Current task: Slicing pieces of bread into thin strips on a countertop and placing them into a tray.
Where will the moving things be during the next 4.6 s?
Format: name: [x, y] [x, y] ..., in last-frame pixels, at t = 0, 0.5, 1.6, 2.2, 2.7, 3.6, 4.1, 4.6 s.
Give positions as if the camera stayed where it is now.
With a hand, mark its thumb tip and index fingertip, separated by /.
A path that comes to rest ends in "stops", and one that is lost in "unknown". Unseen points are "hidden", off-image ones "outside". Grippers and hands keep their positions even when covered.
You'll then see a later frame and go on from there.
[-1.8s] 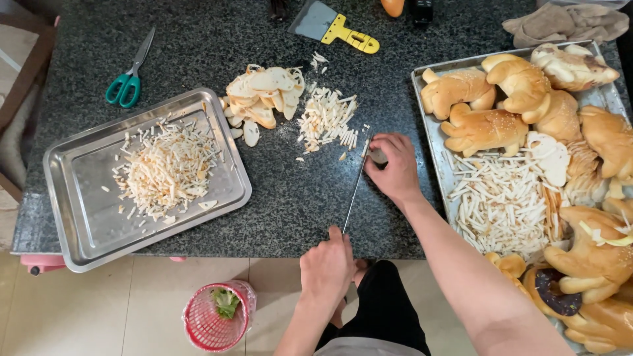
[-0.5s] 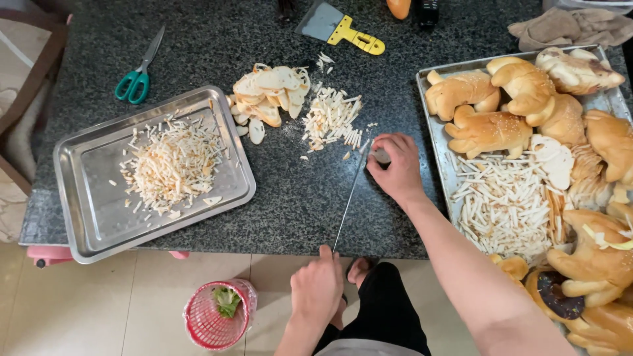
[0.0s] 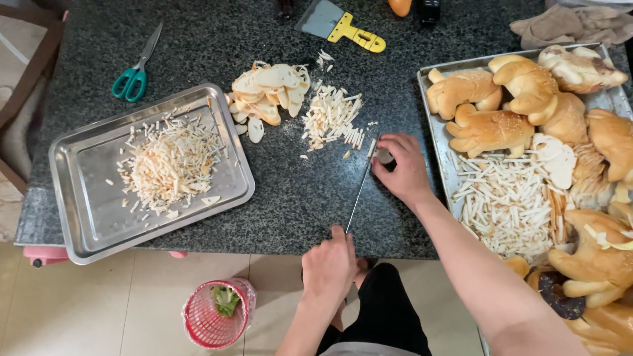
long serrated knife: [356, 201] [363, 186] [354, 205] [358, 202] [357, 203] [358, 201] [348, 224] [357, 203]
left hand: [347, 239]/[336, 243] [355, 226]/[346, 228] [345, 241]/[333, 247] [349, 239]/[338, 245] [348, 241]/[338, 247] [348, 238]/[338, 245] [339, 264]/[328, 268] [348, 240]/[337, 247]

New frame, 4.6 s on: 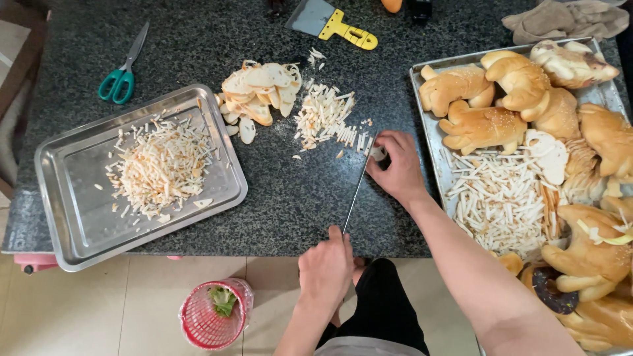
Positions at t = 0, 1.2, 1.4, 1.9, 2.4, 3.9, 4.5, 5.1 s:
long serrated knife: [353, 201] [343, 224] [342, 207] [351, 199] [351, 209] [356, 191] [358, 188] [351, 201]
left hand: [344, 238]/[333, 245] [332, 265]/[322, 268] [333, 245]/[323, 247] [342, 238]/[331, 242] [342, 247]/[331, 253] [347, 226]/[337, 232] [347, 224]/[338, 229] [343, 239]/[331, 245]

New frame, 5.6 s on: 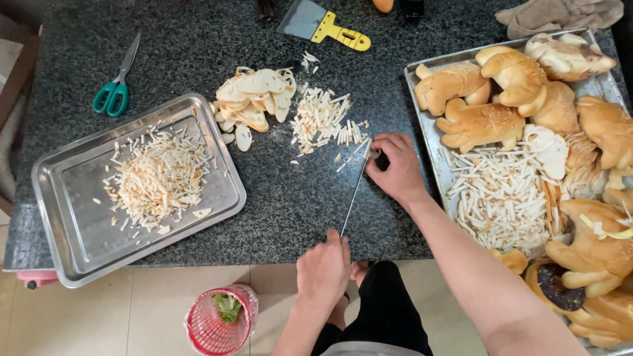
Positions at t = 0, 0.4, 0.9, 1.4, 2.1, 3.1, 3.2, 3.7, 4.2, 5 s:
long serrated knife: [350, 205] [347, 214] [338, 233] [342, 211] [354, 202] [356, 199] [360, 190] [357, 197] [351, 206] [355, 201]
left hand: [343, 242]/[332, 248] [338, 251]/[327, 252] [330, 273]/[318, 274] [335, 250]/[323, 251] [347, 240]/[337, 245] [348, 236]/[338, 244] [353, 227]/[343, 225] [351, 234]/[342, 244] [345, 246]/[333, 246] [347, 238]/[338, 246]

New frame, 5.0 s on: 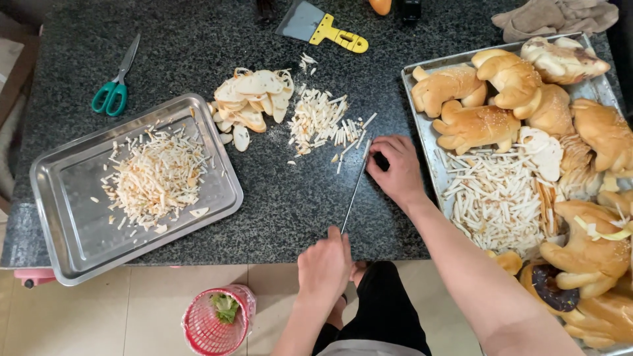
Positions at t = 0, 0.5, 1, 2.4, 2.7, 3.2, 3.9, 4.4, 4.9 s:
long serrated knife: [351, 202] [355, 201] [342, 213] [348, 211] [337, 230] [350, 209] [348, 220] [352, 214] [348, 231]
left hand: [342, 238]/[334, 246] [347, 241]/[338, 246] [336, 250]/[326, 257] [341, 249]/[330, 255] [330, 269]/[318, 270] [341, 246]/[330, 253] [342, 259]/[333, 264] [346, 251]/[334, 256] [341, 270]/[330, 275]

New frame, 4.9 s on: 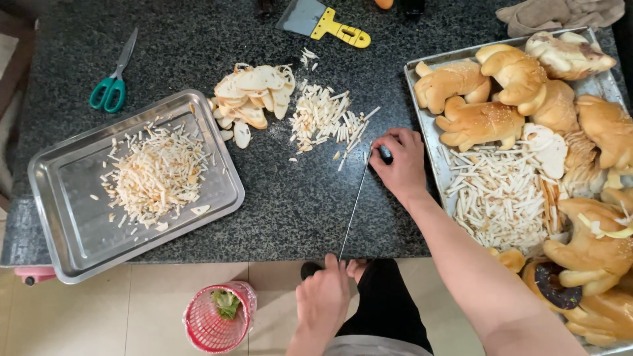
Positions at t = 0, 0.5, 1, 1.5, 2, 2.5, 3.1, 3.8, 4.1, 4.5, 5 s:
long serrated knife: [349, 228] [355, 212] [357, 212] [351, 232] [350, 211] [284, 193] [274, 200] [287, 172] [274, 173] [249, 190] [200, 221]
yellow-handled metal scraper: [322, 24] [322, 24] [322, 24] [322, 24] [322, 24] [322, 24] [333, 33] [429, 178] [383, 159] [347, 132] [338, 134]
left hand: [342, 268]/[331, 273] [351, 251]/[338, 257] [353, 245]/[343, 248] [348, 270]/[337, 276] [330, 253]/[321, 254] [286, 237]/[275, 236] [282, 243]/[271, 247] [281, 218]/[270, 219] [267, 219]/[258, 218] [250, 235]/[242, 236] [212, 264]/[206, 265]
right hand: [375, 153]/[377, 148] [378, 153]/[379, 148] [378, 152]/[380, 150] [379, 150]/[381, 148] [399, 145]/[399, 125] [369, 116]/[363, 94] [351, 60]/[356, 39] [448, 188]/[450, 177] [402, 169]/[401, 159] [364, 144]/[368, 133] [357, 148]/[360, 134]

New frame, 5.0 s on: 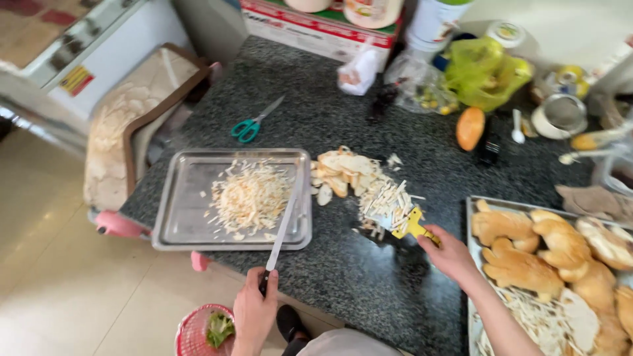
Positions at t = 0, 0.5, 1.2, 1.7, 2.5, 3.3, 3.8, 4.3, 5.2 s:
long serrated knife: [280, 238] [235, 239] [226, 237] [222, 228] hidden hidden hidden hidden [254, 209]
yellow-handled metal scraper: [408, 222] [320, 191] [377, 196] [452, 237] [461, 230] [431, 226] [404, 217] [313, 190] [299, 186]
small heap of thin bread strips: [387, 204] [279, 201] [275, 193] stops
left hand: [274, 276]/[266, 275] [231, 283]/[223, 282] [214, 272]/[207, 272] [218, 264]/[212, 264] [351, 227]/[352, 218] [364, 244]/[365, 236] [341, 244]/[340, 238] [245, 236]/[241, 231] [247, 242]/[245, 235]
right hand: [421, 240]/[425, 231] [332, 194]/[334, 183] [393, 205]/[399, 197] [465, 248]/[478, 242] [475, 238]/[475, 238] [443, 235]/[443, 232] [418, 228]/[418, 223] [320, 189]/[328, 189] [312, 186]/[314, 184]

